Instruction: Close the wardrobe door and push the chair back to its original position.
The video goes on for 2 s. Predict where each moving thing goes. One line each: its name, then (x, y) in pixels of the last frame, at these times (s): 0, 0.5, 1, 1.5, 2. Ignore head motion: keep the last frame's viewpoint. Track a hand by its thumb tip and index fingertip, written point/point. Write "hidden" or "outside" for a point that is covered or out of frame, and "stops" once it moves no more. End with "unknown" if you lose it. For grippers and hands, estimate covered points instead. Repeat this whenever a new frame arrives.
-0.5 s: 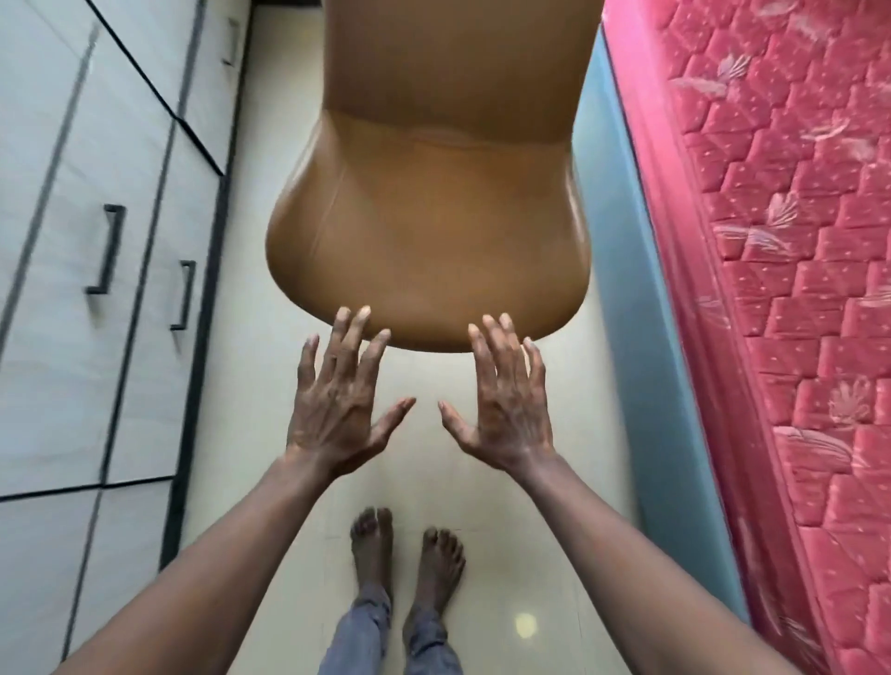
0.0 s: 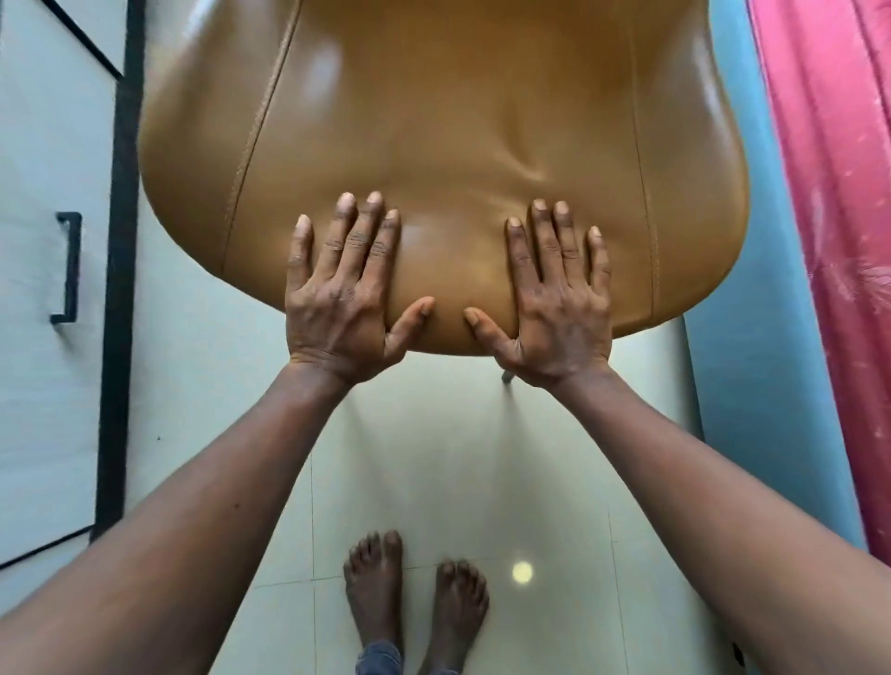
brown leather chair: (445, 132) outside outside outside outside
left hand: (422, 290)/(377, 209) (410, 121)/(367, 32) outside outside outside
right hand: (474, 301)/(528, 218) (456, 138)/(506, 51) outside outside outside

